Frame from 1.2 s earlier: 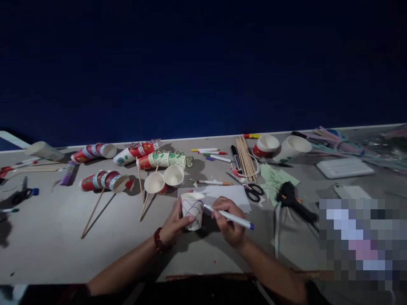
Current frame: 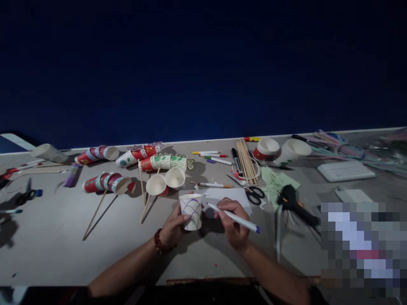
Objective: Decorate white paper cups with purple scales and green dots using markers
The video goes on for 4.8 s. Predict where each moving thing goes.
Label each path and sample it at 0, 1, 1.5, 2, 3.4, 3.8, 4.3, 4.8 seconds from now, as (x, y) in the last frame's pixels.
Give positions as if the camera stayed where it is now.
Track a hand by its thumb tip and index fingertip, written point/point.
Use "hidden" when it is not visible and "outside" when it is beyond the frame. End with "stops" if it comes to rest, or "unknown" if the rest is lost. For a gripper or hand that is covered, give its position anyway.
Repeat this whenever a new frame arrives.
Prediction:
white paper cup with purple scales: (191, 213) (185, 213) (186, 211) (187, 207) (190, 204) (189, 208) (193, 213) (195, 215)
white marker with purple ends: (234, 217) (234, 204) (231, 206) (230, 207) (237, 200) (232, 222) (229, 233) (229, 232)
left hand: (189, 215)/(192, 193) (177, 202)/(193, 199) (178, 203)/(194, 201) (179, 199)/(195, 199) (194, 218)/(190, 189) (195, 221)/(191, 191) (194, 217)/(196, 198) (196, 220)/(196, 200)
right hand: (221, 210)/(218, 211) (223, 197)/(217, 194) (220, 198)/(216, 196) (219, 201)/(215, 199) (225, 196)/(230, 183) (219, 209)/(211, 203) (215, 222)/(209, 221) (211, 223)/(208, 222)

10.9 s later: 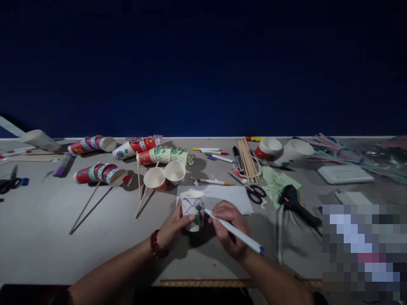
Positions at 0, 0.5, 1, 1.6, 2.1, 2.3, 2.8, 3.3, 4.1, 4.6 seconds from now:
white marker with purple ends: (233, 230) (230, 224) (228, 225) (226, 226) (227, 227) (227, 226) (224, 225) (230, 223) (227, 225) (232, 224)
right hand: (214, 219)/(212, 218) (213, 216)/(211, 216) (212, 217)/(208, 217) (210, 218)/(207, 222) (211, 219)/(208, 225) (210, 219)/(207, 220) (208, 217)/(205, 218) (213, 216)/(211, 217) (210, 218)/(208, 220) (214, 216)/(212, 217)

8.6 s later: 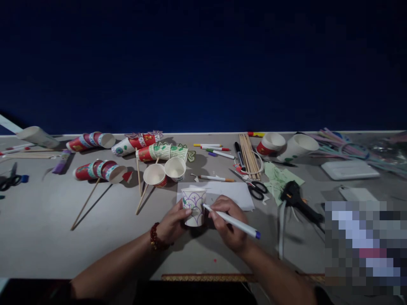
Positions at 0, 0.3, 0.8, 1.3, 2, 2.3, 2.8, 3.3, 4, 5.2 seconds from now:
left hand: (192, 210)/(199, 199) (192, 209)/(198, 198) (192, 208)/(201, 203) (192, 208)/(200, 203) (192, 208)/(199, 201) (192, 208)/(199, 200) (191, 208)/(199, 200) (190, 207)/(198, 201) (194, 216)/(201, 204) (192, 213)/(201, 207)
right hand: (214, 211)/(212, 213) (213, 211)/(210, 213) (213, 214)/(211, 218) (214, 215)/(212, 221) (211, 212)/(208, 214) (214, 212)/(212, 214) (213, 210)/(211, 213) (216, 213)/(215, 213) (216, 214)/(215, 217) (211, 217)/(210, 224)

